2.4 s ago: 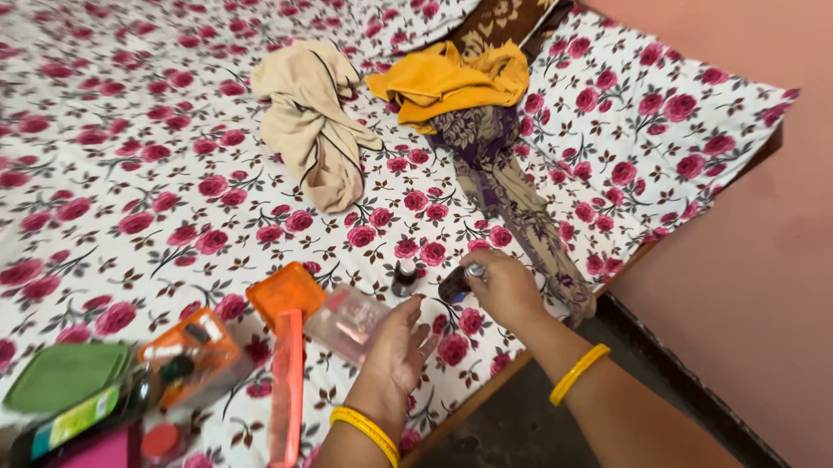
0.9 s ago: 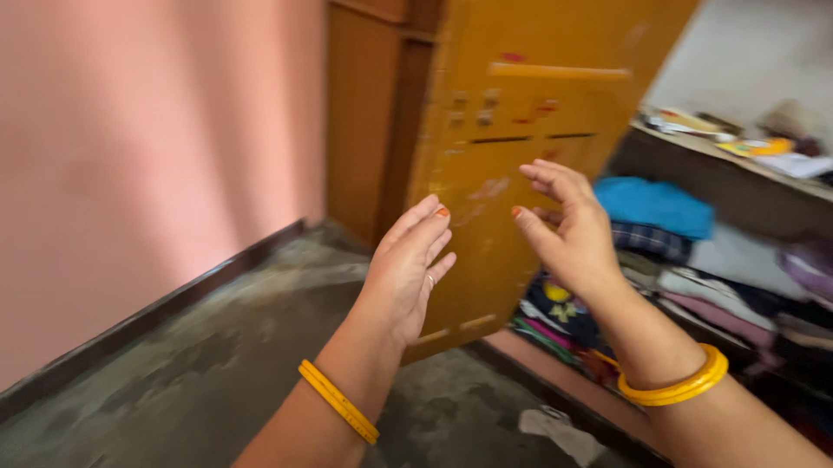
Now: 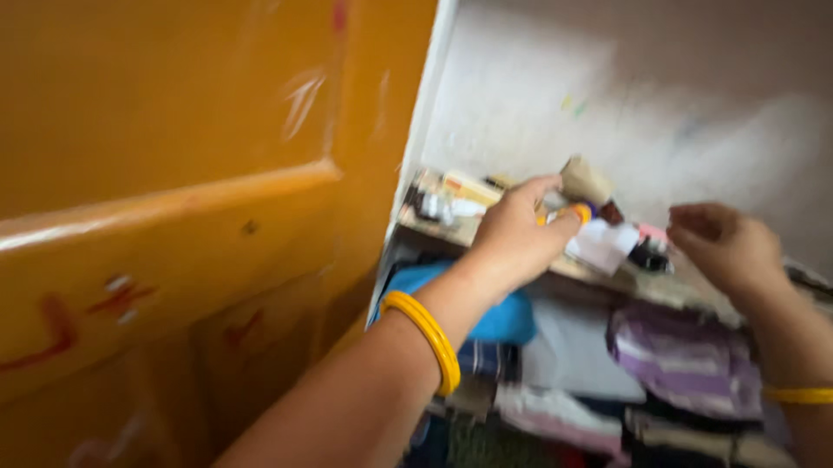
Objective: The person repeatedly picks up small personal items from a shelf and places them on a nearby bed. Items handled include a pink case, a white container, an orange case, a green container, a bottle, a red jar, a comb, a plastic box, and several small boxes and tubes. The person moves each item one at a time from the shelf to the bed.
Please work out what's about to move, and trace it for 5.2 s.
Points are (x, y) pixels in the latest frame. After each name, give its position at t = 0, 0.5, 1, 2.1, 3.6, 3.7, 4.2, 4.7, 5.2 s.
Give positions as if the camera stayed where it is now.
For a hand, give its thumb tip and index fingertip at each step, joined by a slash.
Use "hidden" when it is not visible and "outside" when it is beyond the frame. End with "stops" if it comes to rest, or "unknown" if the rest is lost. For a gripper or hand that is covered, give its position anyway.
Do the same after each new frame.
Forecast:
brown paper pouch with pill strip: (587, 183) (597, 187) (586, 184) (559, 160) hidden hidden hidden hidden hidden
left hand: (576, 217)/(555, 182) (594, 194)/(586, 159) (568, 195)/(571, 176) (573, 184)/(534, 129) unknown
right hand: (672, 234)/(678, 216) (600, 221)/(602, 211) (594, 192)/(598, 182) (580, 143)/(556, 109) unknown

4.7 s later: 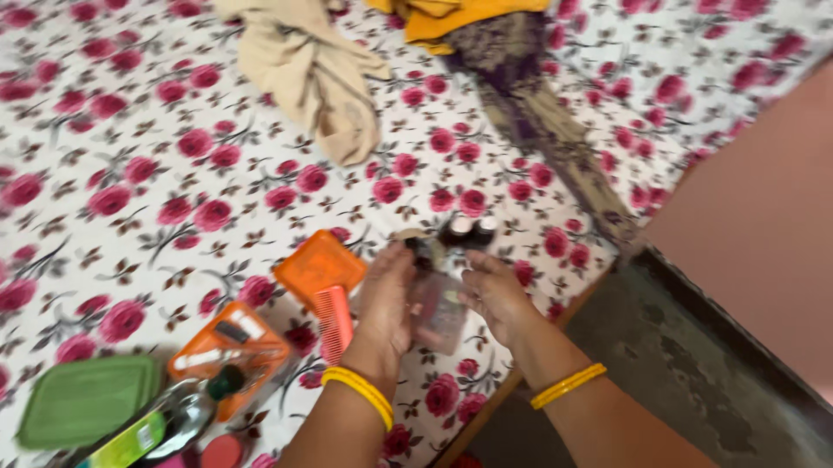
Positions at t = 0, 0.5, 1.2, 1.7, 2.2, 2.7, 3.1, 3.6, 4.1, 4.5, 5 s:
yellow tube with blue cap: hidden hidden hidden hidden hidden hidden hidden hidden outside (606, 429) (399, 296)
left hand: (407, 253)/(406, 245) outside/(818, 358) unknown
right hand: (465, 275)/(463, 253) outside unknown

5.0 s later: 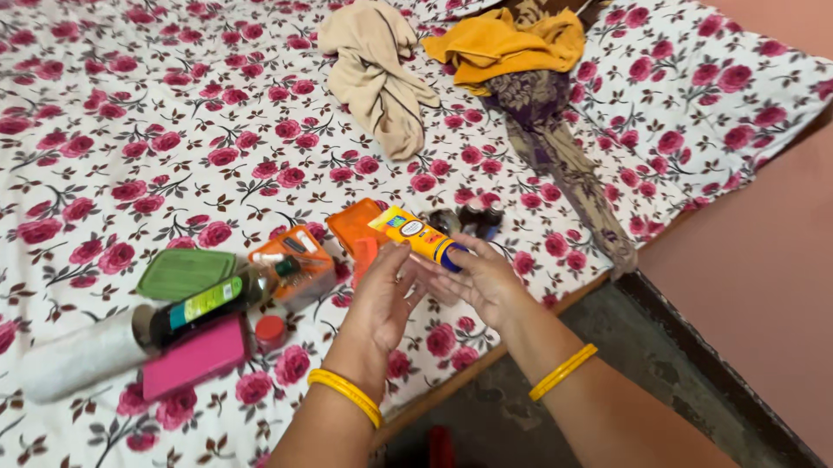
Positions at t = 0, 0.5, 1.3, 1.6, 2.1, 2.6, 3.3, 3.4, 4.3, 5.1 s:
yellow tube with blue cap: (419, 237) (397, 235) hidden hidden hidden hidden hidden hidden hidden hidden
left hand: (403, 247)/(406, 239) (428, 260)/(429, 249) unknown
right hand: (453, 248)/(452, 235) (444, 269)/(446, 251) unknown

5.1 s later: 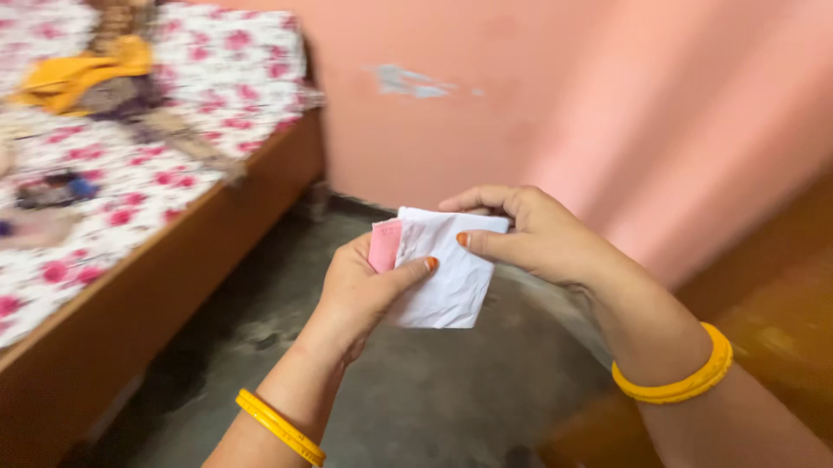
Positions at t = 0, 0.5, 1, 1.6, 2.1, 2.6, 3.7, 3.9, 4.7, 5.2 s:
small pink tube: (385, 246) (136, 223) outside outside (2, 195) outside stops
folded white paper: (442, 268) (247, 144) (82, 125) (45, 147) (38, 173) stops
left hand: (430, 262)/(429, 242) (158, 230)/(153, 217) (9, 226)/(26, 224) (4, 210)/outside (24, 193)/(23, 202) (113, 55)/(146, 48) unknown
right hand: (468, 240)/(449, 213) (284, 133)/(278, 118) (127, 121)/(122, 115) (73, 135)/(80, 141) (91, 152)/(104, 157) (151, 40)/(166, 33) unknown

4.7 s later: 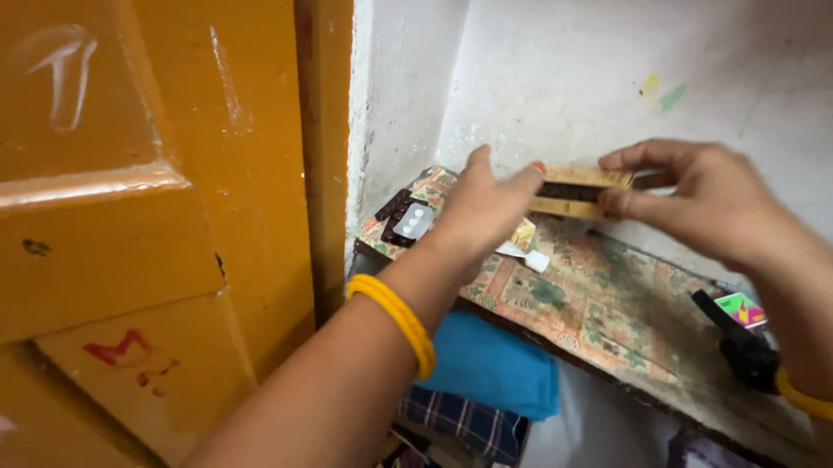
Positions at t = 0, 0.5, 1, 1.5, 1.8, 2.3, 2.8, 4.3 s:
gold and black small box: (578, 191) (112, 423) hidden hidden hidden hidden hidden hidden
left hand: (539, 175)/(487, 152) outside/(39, 394) unknown
right hand: (608, 206)/(613, 179) (283, 390)/(220, 267) unknown

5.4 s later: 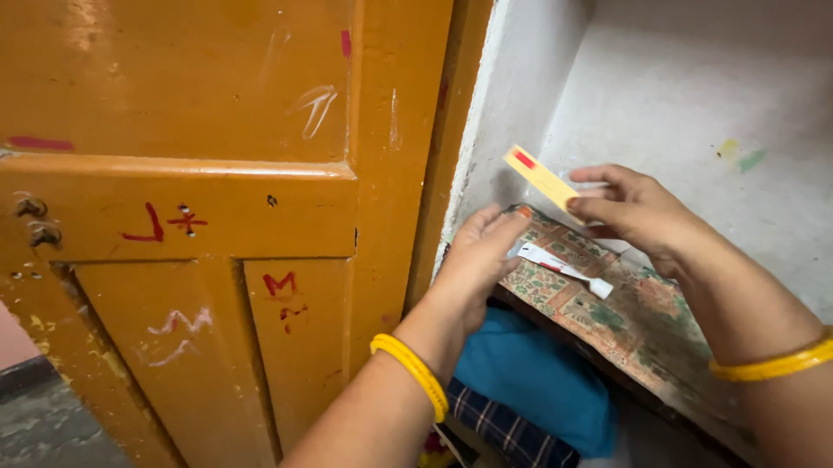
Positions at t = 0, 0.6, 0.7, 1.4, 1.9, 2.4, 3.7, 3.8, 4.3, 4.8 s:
yellow and white medicine box: (544, 181) (34, 356) outside hidden hidden hidden hidden hidden hidden hidden
white ointment tube: (560, 266) (560, 266) (560, 266) (560, 266) (560, 266) (560, 266) (560, 266) (560, 266) (560, 266) (588, 263)
left hand: (522, 216)/(507, 207) outside outside unknown
right hand: (565, 210)/(564, 183) outside outside unknown

